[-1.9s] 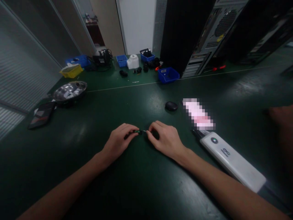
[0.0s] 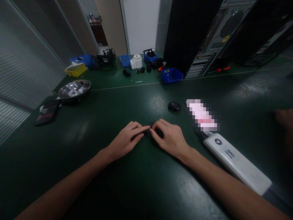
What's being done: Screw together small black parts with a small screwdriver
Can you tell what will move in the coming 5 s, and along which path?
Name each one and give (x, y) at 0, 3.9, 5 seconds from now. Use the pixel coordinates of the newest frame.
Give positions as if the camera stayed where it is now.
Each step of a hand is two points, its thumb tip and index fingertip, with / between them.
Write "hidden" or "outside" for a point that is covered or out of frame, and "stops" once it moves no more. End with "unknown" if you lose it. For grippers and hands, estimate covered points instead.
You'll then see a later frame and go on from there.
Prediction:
small black plastic part: (147, 131) (74, 127) (144, 130)
left hand: (143, 135)/(151, 126) (77, 127)/(78, 126) (143, 131)/(148, 130)

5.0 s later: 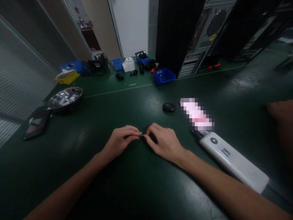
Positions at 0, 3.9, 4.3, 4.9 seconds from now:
small black plastic part: (139, 135) hidden (88, 130) (136, 131)

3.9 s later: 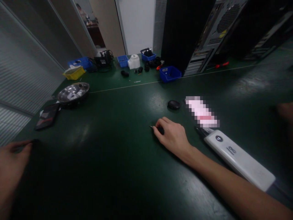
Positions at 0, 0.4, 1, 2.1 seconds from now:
small black plastic part: hidden (97, 122) (141, 126) (148, 129)

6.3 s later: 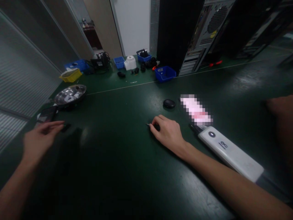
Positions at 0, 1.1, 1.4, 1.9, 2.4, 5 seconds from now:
small black plastic part: (65, 127) (138, 126) (139, 127) (144, 129) (145, 127) hidden
left hand: (62, 125)/(61, 123) (139, 129)/(143, 124) (139, 130)/(144, 124) (141, 132)/(147, 127) (141, 132)/(149, 121) unknown
right hand: (151, 125)/(154, 126) (148, 128)/(151, 129) (148, 128)/(151, 129) (147, 129)/(149, 130) (151, 125)/(154, 126) (152, 124)/(155, 125)

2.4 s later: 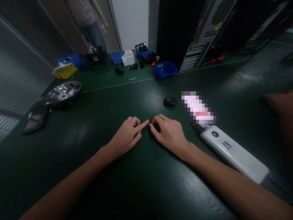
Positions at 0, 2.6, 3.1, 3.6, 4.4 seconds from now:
small black-handled screwdriver: (156, 126) (157, 125) (158, 126) (154, 128) (152, 131)
small black plastic part: (146, 126) hidden (127, 123) (137, 125) (142, 130)
right hand: (152, 125)/(154, 126) (153, 124)/(156, 125) (153, 124)/(156, 125) (149, 127)/(152, 128) (147, 130)/(148, 130)

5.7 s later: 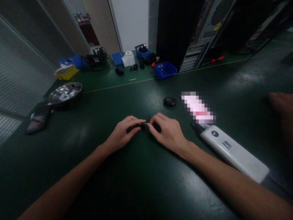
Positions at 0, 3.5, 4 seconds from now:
right hand: (150, 125)/(152, 125) (153, 123)/(155, 124) (153, 120)/(153, 126)

